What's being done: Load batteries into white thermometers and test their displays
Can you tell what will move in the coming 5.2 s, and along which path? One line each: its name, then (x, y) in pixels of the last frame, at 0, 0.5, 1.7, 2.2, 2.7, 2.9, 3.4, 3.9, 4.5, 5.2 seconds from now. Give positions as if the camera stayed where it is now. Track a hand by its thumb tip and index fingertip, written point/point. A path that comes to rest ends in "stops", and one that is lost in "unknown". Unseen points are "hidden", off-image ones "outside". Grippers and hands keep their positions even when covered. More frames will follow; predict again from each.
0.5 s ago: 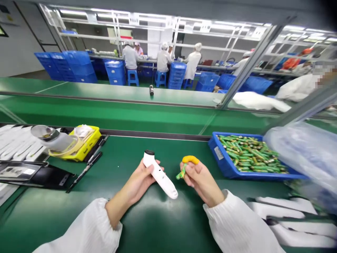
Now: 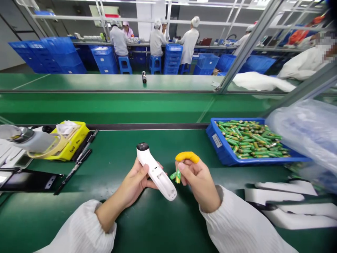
white thermometer: (156, 172) (155, 170) (149, 163) (149, 163) (148, 164) (148, 164) (150, 165) (138, 152) (120, 151) (120, 151)
white thermometer: (273, 197) (273, 197) (273, 197) (273, 197) (273, 197) (273, 197) (273, 197) (273, 197) (273, 197) (234, 192)
pair of green batteries: (176, 176) (175, 170) (162, 174) (164, 175) (160, 176) (160, 177) (157, 180) (137, 171) (119, 163) (119, 163)
left hand: (151, 163)/(154, 158) (151, 163)/(151, 155) (144, 159)/(143, 150) (148, 162)/(145, 151) (145, 161)/(144, 149) (146, 162)/(144, 149) (155, 168)/(152, 154) (142, 158)/(134, 139) (171, 176)/(180, 163) (215, 204)/(230, 204)
right hand: (177, 162)/(177, 161) (176, 159)/(171, 161) (171, 172)/(166, 174) (166, 179)/(160, 177) (158, 186)/(162, 177) (158, 184)/(162, 179) (151, 189)/(158, 177) (161, 181)/(154, 177) (234, 140)/(233, 134) (235, 126)/(233, 125)

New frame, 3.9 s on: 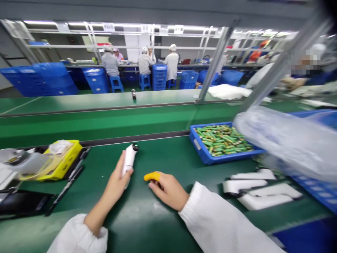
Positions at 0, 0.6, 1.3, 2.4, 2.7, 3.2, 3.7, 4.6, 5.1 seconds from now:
white thermometer: (128, 162) (112, 163) stops
white thermometer: (244, 186) (244, 186) (210, 185) (141, 175) (141, 175) (139, 171) (140, 171) (139, 170) (145, 163)
pair of green batteries: (128, 178) (111, 174) stops
pair of green batteries: hidden hidden hidden (151, 183) (152, 182) (152, 176) (156, 174) (149, 178) (151, 175)
left hand: (133, 166)/(125, 150) (158, 179)/(164, 165) (197, 197)/(208, 195) (137, 161)/(135, 159) (135, 161)/(133, 158) (132, 161)/(129, 154) (131, 160)/(129, 155) (132, 160)/(129, 153) (146, 167)/(132, 149)
right hand: (150, 184)/(144, 182) (209, 142)/(208, 137) (205, 130)/(204, 130) (152, 184)/(148, 182) (153, 185)/(148, 183) (150, 178)/(150, 171) (165, 160)/(159, 159) (152, 181)/(155, 183) (148, 178)/(154, 176)

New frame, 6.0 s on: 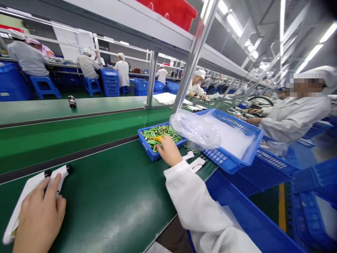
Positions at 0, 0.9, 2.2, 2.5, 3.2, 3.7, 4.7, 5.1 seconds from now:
white thermometer: (59, 177) (50, 193) stops
white thermometer: (195, 169) (152, 188) (79, 194) (90, 185) (84, 187) (79, 186) (83, 187) (87, 184)
pair of green batteries: hidden hidden (89, 199) (103, 188) (98, 188) (92, 188) (95, 191) (91, 195)
left hand: (63, 191)/(63, 168) (140, 200)/(147, 191) (63, 185)/(72, 179) (76, 184)/(78, 172) (74, 189)/(70, 168) (68, 187)/(62, 167) (73, 192)/(66, 169) (73, 184)/(81, 169)
right hand: (156, 145)/(154, 142) (161, 139)/(161, 138) (82, 216)/(81, 205) (99, 199)/(88, 187) (96, 191)/(90, 186) (99, 186)/(89, 186) (96, 194)/(106, 188) (87, 202)/(98, 192)

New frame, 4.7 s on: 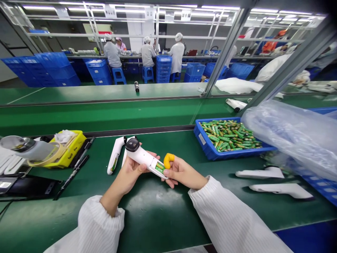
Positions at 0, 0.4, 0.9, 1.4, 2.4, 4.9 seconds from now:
white thermometer: (146, 159) (148, 157) (147, 159) (157, 161) (155, 166) (150, 173)
pair of green batteries: (160, 168) (156, 169) (146, 177) hidden hidden hidden
pair of white thermometers: (236, 105) (236, 105) (236, 105) (236, 105) (236, 105) (156, 115)
left hand: (146, 162)/(139, 141) (146, 155)/(148, 144) (154, 164)/(144, 142) (156, 163)/(149, 144) (158, 164)/(149, 146) (147, 161)/(145, 156)
right hand: (163, 171)/(167, 168) (154, 175)/(159, 168) (148, 187)/(154, 181) (151, 174)/(152, 167) (152, 177)/(150, 174) (160, 122)/(162, 114)

